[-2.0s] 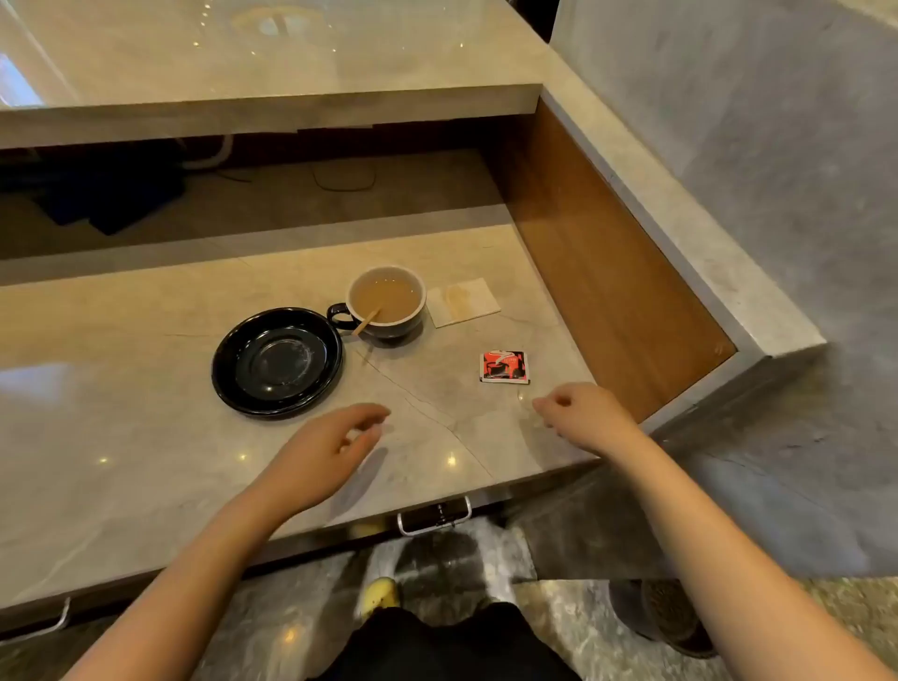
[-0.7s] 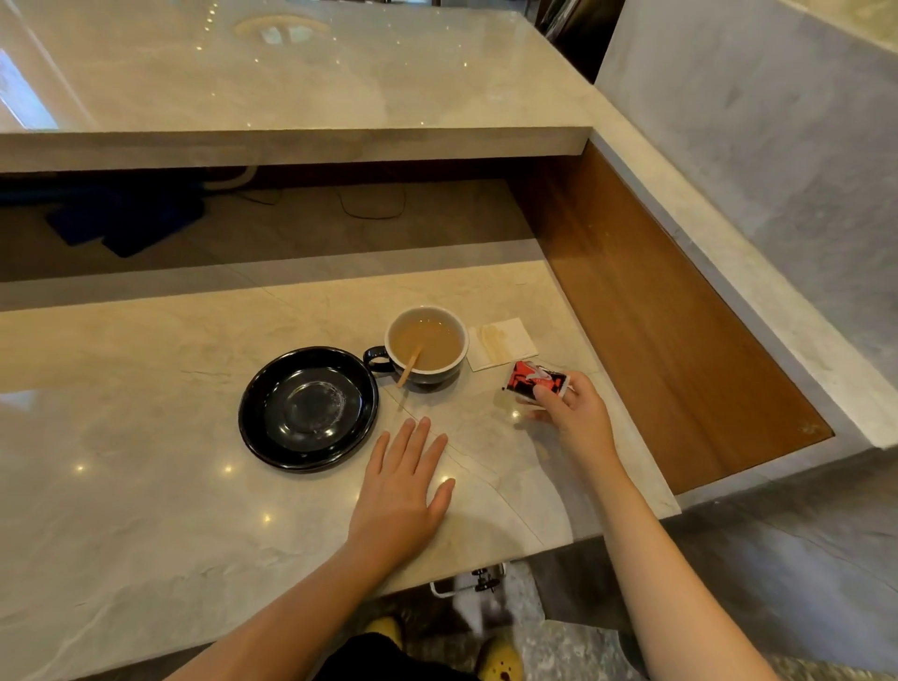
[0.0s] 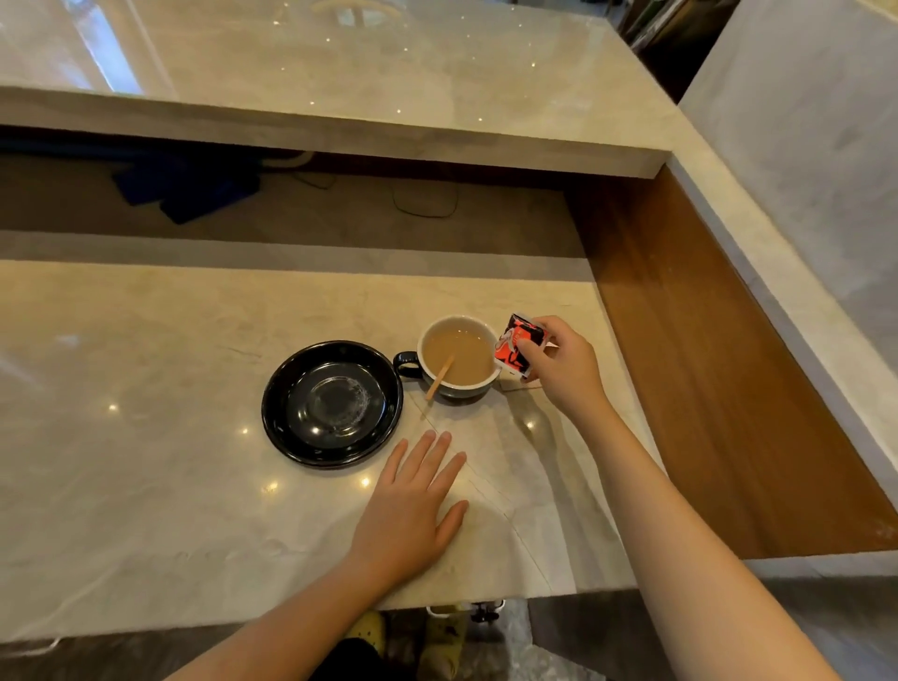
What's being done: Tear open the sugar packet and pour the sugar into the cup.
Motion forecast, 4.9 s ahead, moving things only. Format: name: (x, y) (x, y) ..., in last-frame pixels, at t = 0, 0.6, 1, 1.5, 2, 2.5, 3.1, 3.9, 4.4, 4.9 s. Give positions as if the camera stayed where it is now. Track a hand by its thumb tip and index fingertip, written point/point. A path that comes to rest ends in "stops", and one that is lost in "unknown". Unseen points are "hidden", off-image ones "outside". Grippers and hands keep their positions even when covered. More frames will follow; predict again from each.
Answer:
red and black sugar packet: (519, 345) (516, 334) (511, 327) (507, 325) (517, 332) (515, 339) (518, 330) (523, 326) (526, 325) (542, 341)
left hand: (466, 499)/(462, 449) (466, 498)/(461, 451) (466, 500)/(460, 453) (467, 498)/(460, 451) (498, 415)/(508, 407) (521, 368)/(528, 366) (522, 355)/(532, 355) (518, 350)/(525, 344) (522, 349)/(528, 345) (522, 362)/(531, 362)
right hand: (522, 334)/(521, 325) (505, 327)/(514, 316) (499, 322)/(503, 304) (496, 313)/(502, 308) (514, 325)/(520, 330) (515, 320)/(520, 335) (515, 309)/(518, 323) (518, 314)/(524, 327) (519, 313)/(525, 326) (542, 336)/(538, 330)

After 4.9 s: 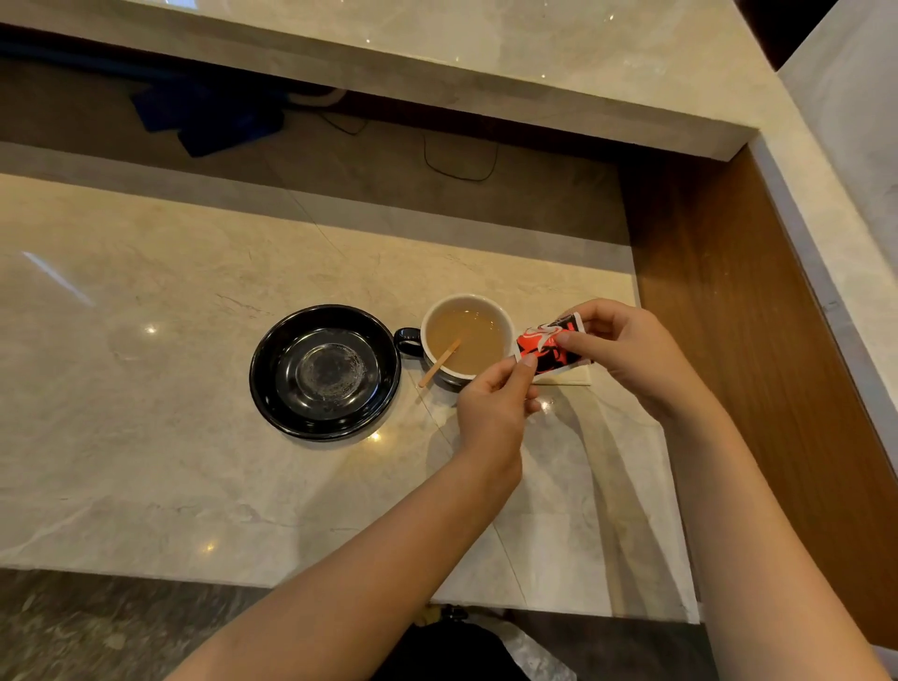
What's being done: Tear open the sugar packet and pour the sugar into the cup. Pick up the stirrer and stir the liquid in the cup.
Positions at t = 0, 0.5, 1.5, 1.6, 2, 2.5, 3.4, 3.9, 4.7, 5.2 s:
red and black sugar packet: (550, 345) (639, 450) (705, 560) (707, 565) (625, 506) (598, 482) stops
wooden stirrer: (441, 362) (441, 362) (441, 362) (441, 362) (441, 362) (441, 362) (472, 318) (483, 333) (489, 356) (482, 333)
left hand: (530, 359)/(540, 361) (519, 388)/(531, 383) (450, 489)/(455, 421) (452, 489)/(455, 422) (434, 478)/(437, 413) (452, 487)/(455, 417) stops
right hand: (557, 334)/(553, 327) (568, 367)/(565, 367) (624, 465)/(611, 454) (629, 467)/(613, 454) (598, 427)/(582, 422) (614, 416)/(605, 399) (484, 321)/(476, 319) (510, 322)/(490, 322) (524, 341)/(504, 344) (517, 330)/(495, 329)

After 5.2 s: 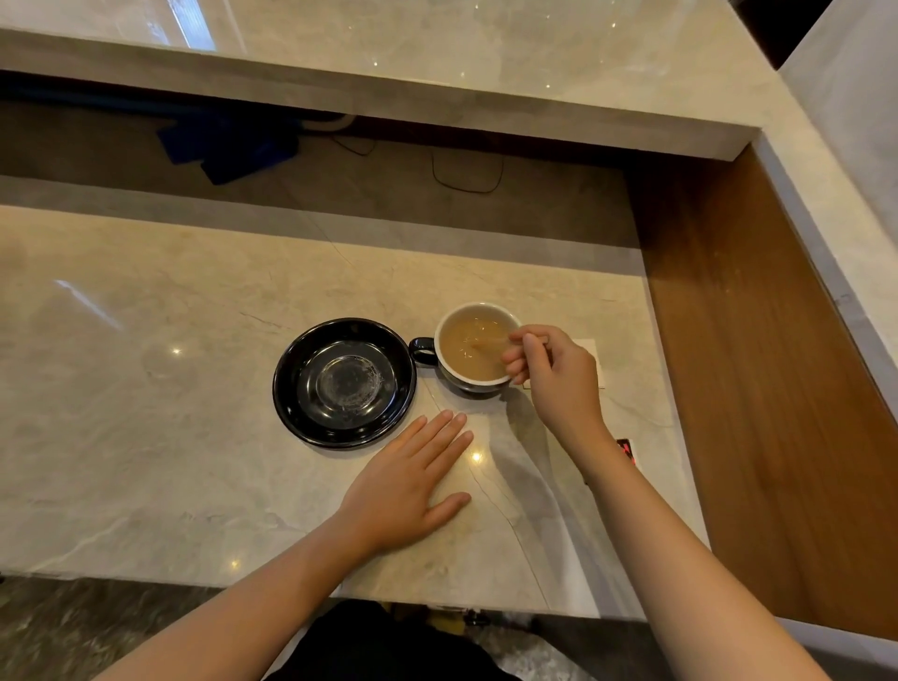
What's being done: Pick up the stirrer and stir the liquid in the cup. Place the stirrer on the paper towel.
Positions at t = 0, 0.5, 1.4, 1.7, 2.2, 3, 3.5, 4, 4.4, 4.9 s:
wooden stirrer: (497, 340) (506, 341) (491, 352) (525, 350) (535, 336) (596, 358) (558, 393) (552, 392) (553, 390) (553, 403)
left hand: (469, 491)/(470, 425) (469, 491)/(470, 425) (469, 491)/(470, 425) (469, 491)/(470, 428) (470, 490)/(471, 424) (470, 492)/(470, 425) (470, 492)/(471, 424) (471, 491)/(471, 425) (471, 490)/(472, 425) (462, 467)/(474, 433)
right hand: (531, 335)/(509, 335) (538, 330)/(515, 330) (520, 341)/(499, 345) (557, 340)/(536, 342) (568, 336)/(549, 330) (634, 387)/(617, 369) (566, 427)/(568, 415) (559, 419)/(560, 433) (565, 419)/(564, 428) (483, 461)/(497, 420)

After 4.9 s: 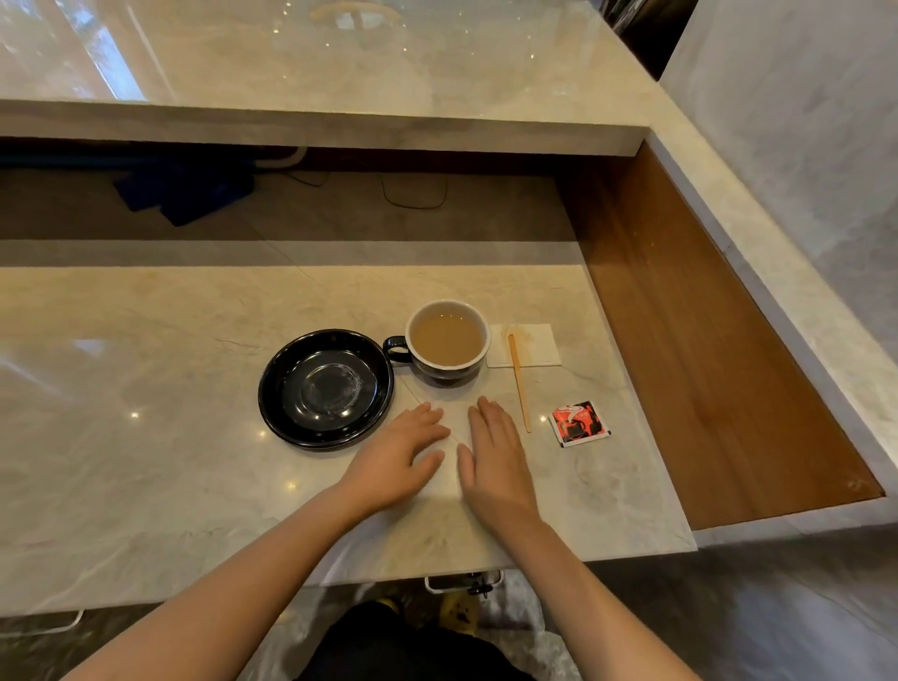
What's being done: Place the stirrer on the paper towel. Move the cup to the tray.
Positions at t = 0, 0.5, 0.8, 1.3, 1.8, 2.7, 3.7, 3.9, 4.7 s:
black cup with white rim: (448, 341) (447, 341) (446, 340) (447, 342) (373, 340) (325, 371) stops
left hand: (444, 447)/(452, 417) (401, 344)/(403, 324) (403, 340)/(401, 353) (401, 339)/(398, 353) (319, 349)/(315, 362) (271, 378)/(266, 399) (279, 383)/(298, 350) (285, 395)/(297, 352) (288, 398)/(290, 349)
right hand: (464, 441)/(471, 403) (448, 447)/(471, 401) stops

